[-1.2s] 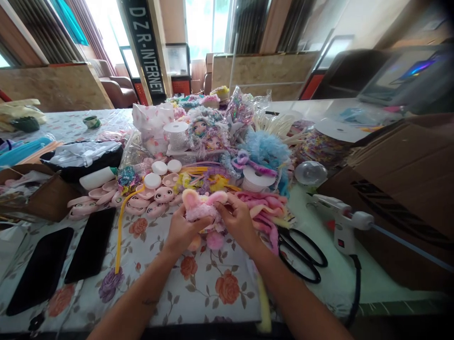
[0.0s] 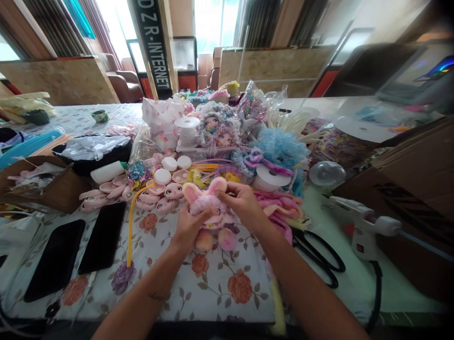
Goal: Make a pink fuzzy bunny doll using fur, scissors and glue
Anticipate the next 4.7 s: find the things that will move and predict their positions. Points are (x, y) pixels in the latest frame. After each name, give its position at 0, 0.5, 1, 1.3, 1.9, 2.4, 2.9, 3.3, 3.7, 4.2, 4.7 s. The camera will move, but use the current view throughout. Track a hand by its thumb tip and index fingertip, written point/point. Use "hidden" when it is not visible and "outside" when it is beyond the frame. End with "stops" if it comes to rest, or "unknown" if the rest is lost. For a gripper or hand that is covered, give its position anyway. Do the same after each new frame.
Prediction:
pink fuzzy bunny doll: (208, 210) (209, 213) (210, 214) (209, 214) (211, 217) stops
left hand: (215, 207)/(208, 202) (216, 214)/(210, 205) (218, 215)/(209, 210) (217, 216)/(208, 213) (218, 216)/(209, 211) (219, 217)/(210, 211) (219, 217)/(210, 212) (220, 218)/(211, 213) stops
right hand: (215, 191)/(219, 198) (218, 195)/(221, 203) (217, 199)/(218, 204) (216, 199)/(216, 201) (218, 200)/(216, 204) (219, 201)/(217, 205) (219, 201)/(218, 207) (220, 202)/(221, 209) (221, 203)/(223, 210) (221, 204)/(222, 209) (222, 205)/(228, 213)

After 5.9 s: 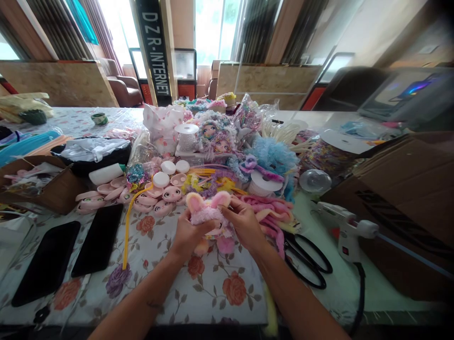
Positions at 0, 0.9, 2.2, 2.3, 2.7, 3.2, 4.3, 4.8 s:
left hand: (218, 220)/(208, 215) (215, 227)/(203, 193) (218, 231)/(207, 198) stops
right hand: (219, 206)/(221, 212) (234, 222)/(228, 213) (227, 217)/(222, 220) stops

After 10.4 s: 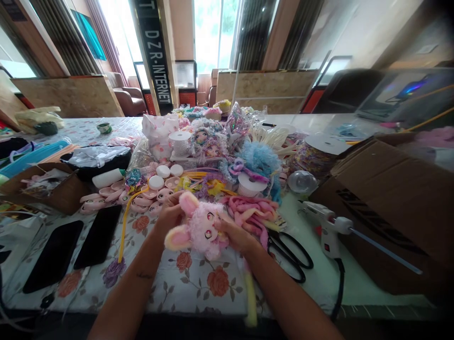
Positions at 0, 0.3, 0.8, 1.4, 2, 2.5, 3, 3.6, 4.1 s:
pink fuzzy bunny doll: (204, 228) (203, 235) (204, 241) (205, 251) (210, 211) (210, 207) (210, 205) (199, 204) (202, 207)
left hand: (194, 203)/(192, 207) (193, 210)/(190, 215) (195, 244)/(218, 233) (206, 210)/(216, 209) (181, 184)/(191, 178) (196, 188)/(200, 195) (199, 194)/(206, 192) (204, 214)/(195, 191) (201, 210)/(196, 194)
right hand: (213, 222)/(207, 221) (211, 241)/(200, 213) (215, 259)/(199, 211) (216, 263)/(195, 219) (216, 212)/(210, 211) (211, 208)/(214, 194) (226, 195)/(207, 192) (209, 205)/(204, 198) (204, 213)/(210, 201)

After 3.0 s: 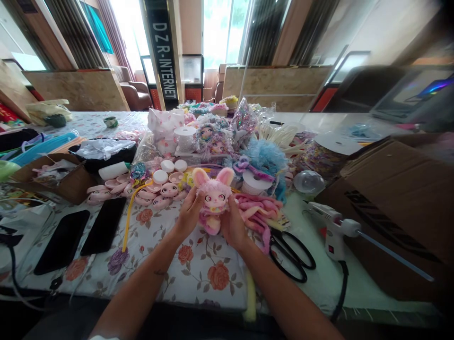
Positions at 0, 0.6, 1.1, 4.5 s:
pink fuzzy bunny doll: (214, 200) (202, 199) (204, 203) (202, 207)
left hand: (202, 189)/(209, 188) (207, 210)/(199, 186) (204, 205)/(199, 189) outside
right hand: (230, 191)/(211, 188) (212, 201)/(207, 193) (207, 208)/(213, 197) (156, 195)/(149, 191)

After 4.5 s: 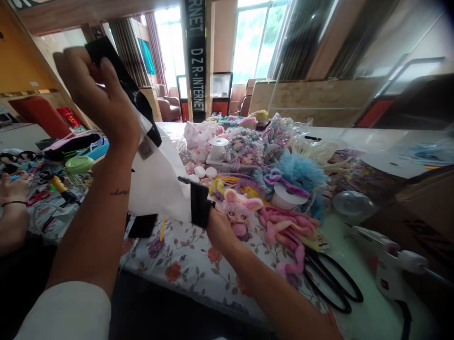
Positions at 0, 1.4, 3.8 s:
white bag with black handles: (157, 175) (142, 187) (152, 188)
left hand: (100, 50)/(94, 75) (136, 220)/(139, 221) (142, 180)/(144, 172)
right hand: (203, 195)/(193, 191) (191, 218)/(182, 231) (190, 214)/(179, 217)

